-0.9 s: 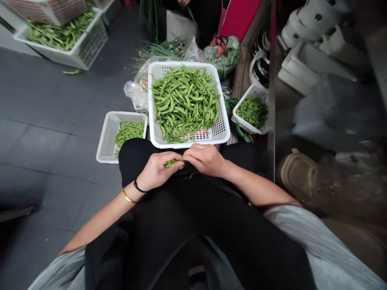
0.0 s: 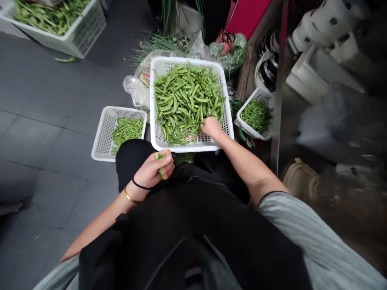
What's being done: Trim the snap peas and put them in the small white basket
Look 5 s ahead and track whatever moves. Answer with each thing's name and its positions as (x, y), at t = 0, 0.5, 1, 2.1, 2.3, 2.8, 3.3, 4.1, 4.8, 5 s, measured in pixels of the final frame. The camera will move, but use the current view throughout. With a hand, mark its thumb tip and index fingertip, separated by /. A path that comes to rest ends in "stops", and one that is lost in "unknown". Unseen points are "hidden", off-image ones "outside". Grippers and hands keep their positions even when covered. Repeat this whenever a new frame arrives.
handful of green snap peas: (160, 163) (164, 165) (166, 177) (167, 168) (147, 158) (160, 166) (171, 174) (174, 182) (157, 166) (155, 164)
green snap pea pod: hidden (178, 160) (177, 177) (179, 170) hidden hidden hidden hidden hidden hidden
left hand: (173, 157)/(167, 165) (180, 159)/(182, 157) (183, 171)/(182, 178) (183, 158)/(180, 162) (156, 143)/(156, 148) (173, 156)/(173, 156) (188, 171)/(185, 170) (188, 188)/(185, 187) (166, 153)/(169, 148) (170, 154)/(167, 156)
right hand: (203, 126)/(204, 127) (187, 169)/(185, 173) (187, 162)/(190, 167) (191, 160)/(191, 165) (201, 169)/(201, 168) (202, 126)/(204, 128) (190, 185)/(189, 187) (188, 181)/(191, 184) (201, 133)/(205, 132) unknown

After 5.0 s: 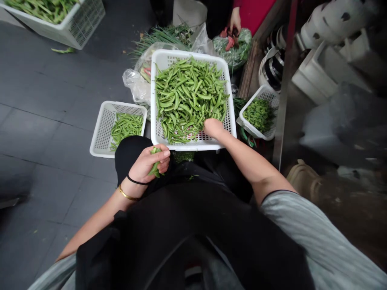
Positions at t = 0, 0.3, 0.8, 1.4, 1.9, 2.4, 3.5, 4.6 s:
handful of green snap peas: (155, 164) (169, 164) (167, 180) (162, 163) (170, 165) (162, 167) (170, 179) (179, 182)
green snap pea pod: hidden (191, 154) (182, 185) (183, 165) (183, 164) hidden hidden hidden
left hand: (172, 153)/(168, 155) (186, 157)/(184, 155) (185, 181)/(190, 176) (178, 165)/(177, 159) (186, 169)/(182, 167) (173, 158)/(173, 157) (187, 169)/(181, 171) (187, 184)/(183, 179)

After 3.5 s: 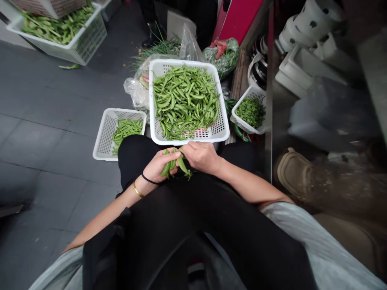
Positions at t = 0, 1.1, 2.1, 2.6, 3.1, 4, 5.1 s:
green snap pea pod: hidden hidden (192, 127) (184, 138) (179, 133) (186, 161) (161, 141)
left hand: (183, 154)/(178, 158) (183, 167)/(179, 163) (137, 131)/(139, 128) (185, 130)/(187, 129) (180, 126)/(180, 125) (189, 167)/(189, 165) (162, 134)/(163, 133)
right hand: (184, 151)/(187, 155) (186, 159)/(189, 163) (194, 121)/(194, 123) (185, 147)/(181, 146) (182, 137)/(184, 140) (188, 163)/(189, 165) (201, 161)/(200, 158)

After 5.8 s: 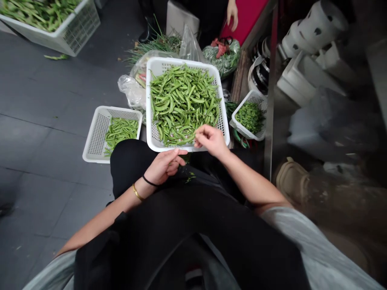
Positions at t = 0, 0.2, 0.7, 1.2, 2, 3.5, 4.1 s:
green snap pea pod: (192, 140) (182, 160) (191, 178) (182, 175) (187, 172) hidden hidden
green snap pea pod: hidden hidden hidden hidden hidden (180, 166) (179, 181)
handful of green snap peas: hidden hidden hidden hidden hidden (162, 161) (167, 169)
left hand: (180, 150)/(186, 153) (184, 154)/(184, 157) (189, 170)/(183, 174) (187, 164)/(183, 169) (188, 178)/(187, 179) (182, 166)/(181, 164) (185, 178)/(188, 176)
right hand: (195, 136)/(194, 137) (189, 164)/(191, 168) (197, 172)/(200, 174) (187, 178)/(189, 181) (192, 171)/(191, 176) (192, 176)/(193, 177) (199, 171)/(196, 161)

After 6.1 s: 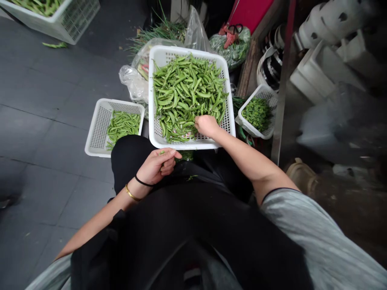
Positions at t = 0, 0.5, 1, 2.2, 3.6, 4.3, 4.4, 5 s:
green snap pea pod: hidden (190, 171) (183, 181) hidden hidden hidden hidden hidden
handful of green snap peas: (162, 154) (174, 167) (170, 171) (149, 146) (172, 162) (176, 180) (169, 174) (156, 160)
left hand: (177, 152)/(180, 157) (191, 172)/(189, 172) (189, 180)/(191, 178) (164, 145)/(163, 150) (189, 166)/(187, 163) (189, 181)/(191, 179) (182, 171)/(186, 167) (167, 159)/(165, 162)
right hand: (197, 125)/(198, 126) (196, 180)/(197, 179) (199, 175)/(200, 170) (185, 138)/(185, 138) (193, 173)/(194, 173) (190, 173)/(192, 175) (195, 170)/(195, 171) (194, 136)/(191, 137)

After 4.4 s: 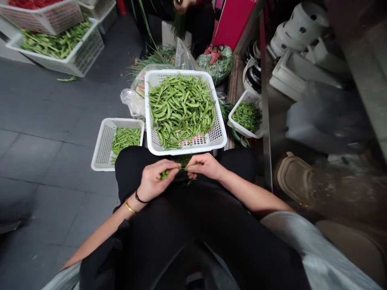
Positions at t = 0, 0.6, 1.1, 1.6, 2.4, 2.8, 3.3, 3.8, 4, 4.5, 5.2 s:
green snap pea pod: hidden hidden (188, 157) (181, 165) (174, 158) (180, 173) (179, 170) hidden hidden hidden hidden
green snap pea pod: hidden hidden hidden hidden hidden hidden hidden hidden hidden (190, 135) (185, 165)
handful of green snap peas: (164, 174) (152, 162) (166, 170) (165, 164) (155, 159) (162, 164) (169, 169) (155, 165) (159, 165) (161, 167) (164, 161)
left hand: (176, 171)/(179, 167) (161, 160)/(160, 164) (179, 160)/(182, 163) (180, 165)/(178, 165) (173, 158)/(169, 158) (180, 177)/(179, 175) (181, 164)/(181, 163) (157, 155)/(158, 154) (165, 158)/(165, 156) (174, 157)/(174, 159) (179, 166)/(174, 156)
right hand: (188, 169)/(190, 171) (190, 142)/(187, 143) (194, 161)/(190, 160) (186, 160)/(187, 160) (200, 162)/(199, 157) (183, 171)/(188, 170) (181, 161)/(183, 166) (200, 163)/(199, 160) (191, 138)/(192, 138) (195, 135)/(195, 136) (192, 161)/(183, 158)

